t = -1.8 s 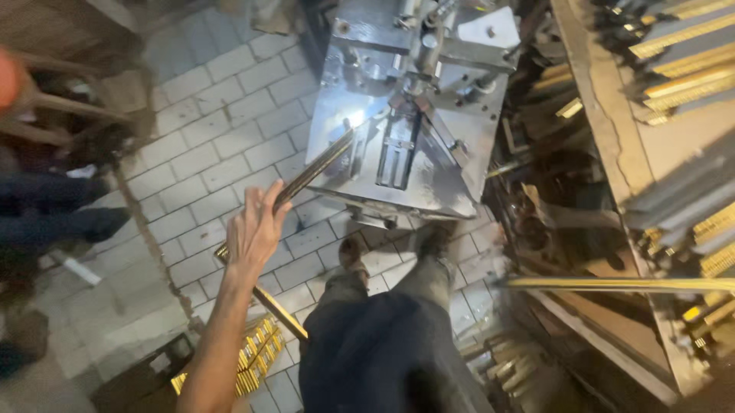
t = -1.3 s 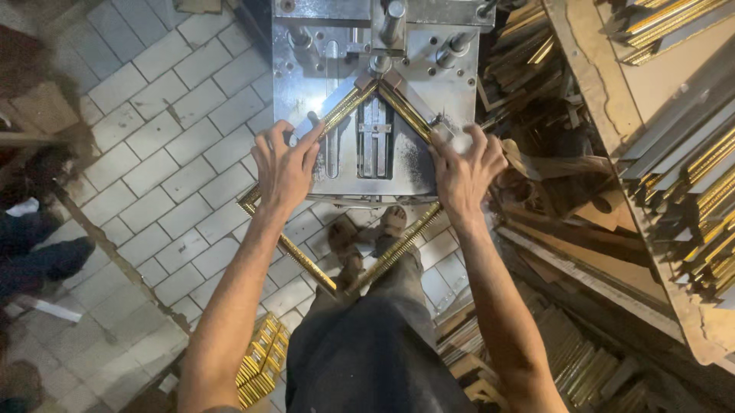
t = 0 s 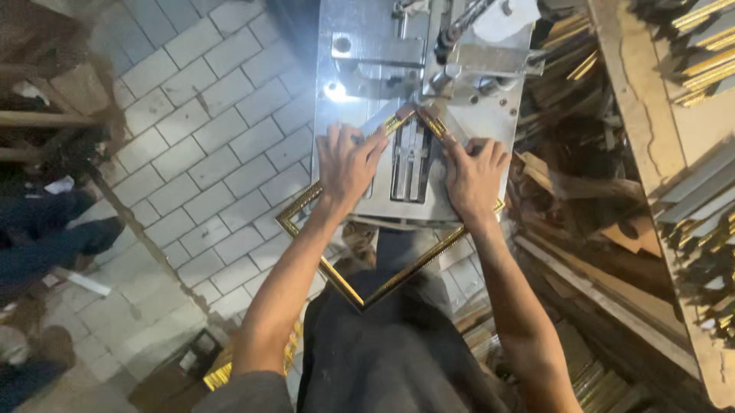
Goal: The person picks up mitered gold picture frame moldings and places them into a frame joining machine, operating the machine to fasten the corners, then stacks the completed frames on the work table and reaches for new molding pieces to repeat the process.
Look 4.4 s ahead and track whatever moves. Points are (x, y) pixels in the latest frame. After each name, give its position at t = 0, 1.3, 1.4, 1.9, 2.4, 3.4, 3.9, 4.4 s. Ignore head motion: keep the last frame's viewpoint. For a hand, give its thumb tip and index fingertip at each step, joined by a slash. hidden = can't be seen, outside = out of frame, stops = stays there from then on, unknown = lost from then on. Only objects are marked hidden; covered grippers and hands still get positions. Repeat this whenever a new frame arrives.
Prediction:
gold picture frame, built from an L-shaped half: (388, 206) (366, 257) (370, 261) (404, 220) (399, 212) (392, 228) (573, 207) outside
left hand: (385, 145)/(383, 133) (431, 139)/(427, 133) (428, 138)/(418, 133) (376, 156)/(378, 140) (386, 144)/(384, 127) (356, 169)/(337, 137) (387, 143)/(368, 115) unknown
right hand: (452, 155)/(448, 135) (396, 287)/(398, 296) (414, 273)/(422, 286) (465, 168)/(464, 150) (453, 157)/(454, 137) (451, 169)/(457, 142) (532, 257)/(521, 238) outside

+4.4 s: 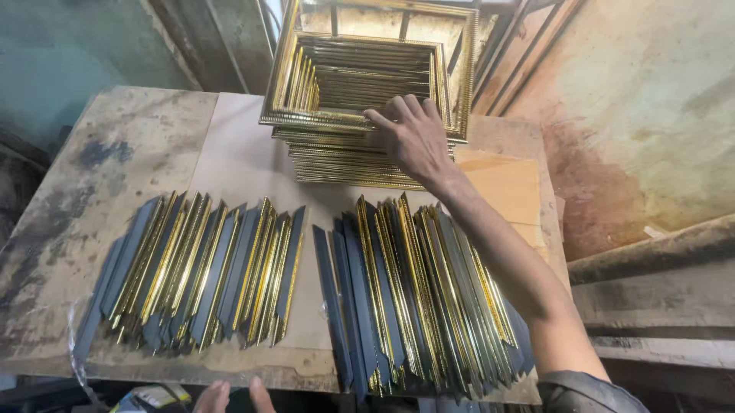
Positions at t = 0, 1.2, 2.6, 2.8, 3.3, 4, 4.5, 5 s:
gold picture frame, built from an L-shaped half: (370, 67) (385, 86) (363, 107) (363, 107) hidden hidden hidden hidden
short gold molding: hidden hidden (256, 260) (274, 265) outside outside outside outside
right hand: (383, 124)/(368, 107) (461, 125)/(431, 135) (525, 247)/(510, 244) (509, 243)/(497, 243) (399, 262)/(391, 263) (411, 390)/(399, 378) (419, 371)/(406, 363) outside

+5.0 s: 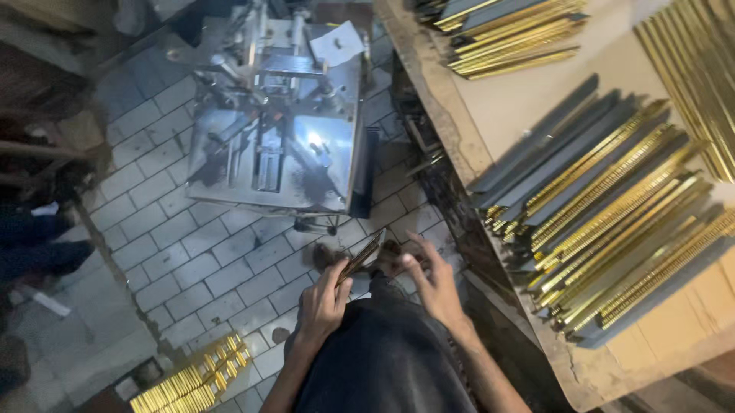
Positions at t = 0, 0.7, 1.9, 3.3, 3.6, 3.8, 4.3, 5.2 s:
short gold molding: (358, 259) (251, 190) (250, 173) (240, 152) (250, 147) (238, 162) (255, 220) (237, 180)
long gold molding: hidden hidden hidden hidden hidden hidden (630, 251) (533, 168)
left hand: (348, 280)/(344, 260) (240, 209)/(236, 192) (306, 203)/(294, 161) (263, 158)/(246, 126) (246, 155)/(243, 141) (238, 165)/(244, 157) (245, 229)/(246, 226) (225, 205)/(226, 188)
right hand: (404, 258)/(408, 234) (319, 113)/(313, 97) (308, 169)/(306, 159) unknown

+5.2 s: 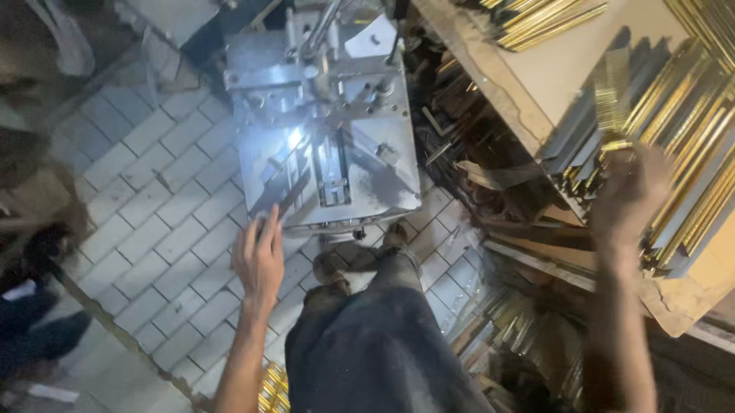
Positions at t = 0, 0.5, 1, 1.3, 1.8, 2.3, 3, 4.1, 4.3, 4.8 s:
short gold molding: (289, 201) (301, 168) (299, 169) (300, 164) (296, 167) (313, 208) outside stops
long gold molding: (612, 120) (396, 172) (391, 179) (392, 173) (393, 182) (387, 211) (609, 95) stops
short gold molding: hidden hidden hidden hidden hidden hidden (541, 37) (290, 187) (294, 160) (298, 170)
long gold molding: hidden hidden hidden hidden hidden hidden (670, 155) (454, 189) (409, 196) (394, 179)
left hand: (282, 230)/(279, 212) (311, 168)/(308, 153) (313, 178)/(308, 163) (312, 168)/(307, 155) (310, 179)/(309, 163) (309, 217)/(304, 203) (519, 81)/(528, 51) (289, 209)/(285, 189) (297, 174)/(293, 161) (312, 173)/(305, 156)
right hand: (604, 165)/(602, 155) (384, 182)/(380, 166) (375, 173)/(368, 156) (368, 164)/(366, 150) (374, 174)/(364, 157) (421, 241)/(411, 218) (645, 167)/(679, 168) unknown

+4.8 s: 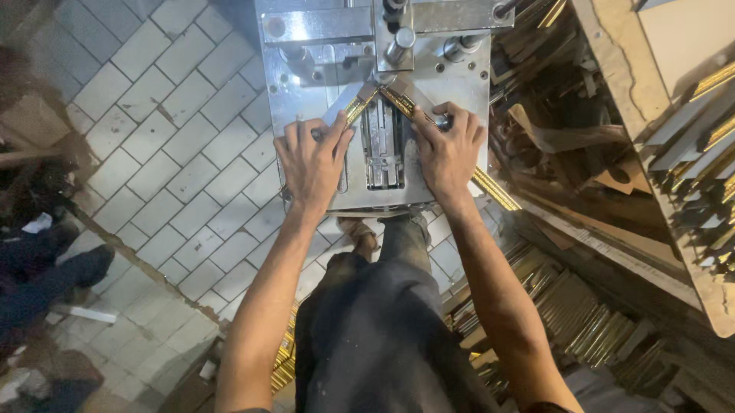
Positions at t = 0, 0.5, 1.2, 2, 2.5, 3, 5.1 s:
long gold molding: (714, 80) (714, 80) (714, 80) (714, 80) (651, 72) (549, 219) hidden
short gold molding: (335, 132) (336, 127) (334, 125) hidden hidden (297, 303) hidden
long gold molding: (450, 149) (449, 141) (450, 146) (377, 181) (370, 198) (297, 164) hidden
left hand: (351, 135)/(344, 114) (350, 125)/(343, 109) (346, 130)/(342, 116) (349, 159)/(350, 147) (334, 187)/(329, 173) (286, 199)/(272, 172) (328, 183)/(282, 176)
right hand: (422, 136)/(423, 119) (415, 122)/(418, 105) (409, 124)/(416, 110) outside outside (730, 117)/outside unknown

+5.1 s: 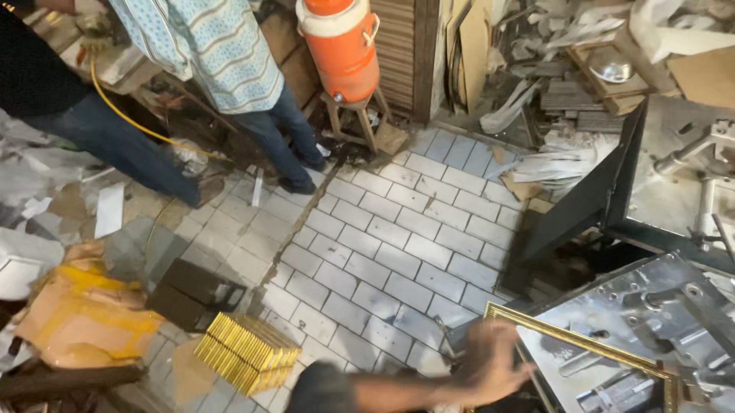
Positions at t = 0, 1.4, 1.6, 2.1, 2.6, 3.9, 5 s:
short gold molding: hidden (458, 376) (478, 376) (485, 378) (477, 379) outside hidden
long gold molding: hidden (513, 340) (535, 345) (531, 347) (530, 345) outside hidden
left hand: (532, 376)/(524, 334) (607, 404)/(611, 386) (567, 370)/(585, 364) (586, 378)/(600, 370) (591, 376)/(602, 369) outside/(672, 408) outside

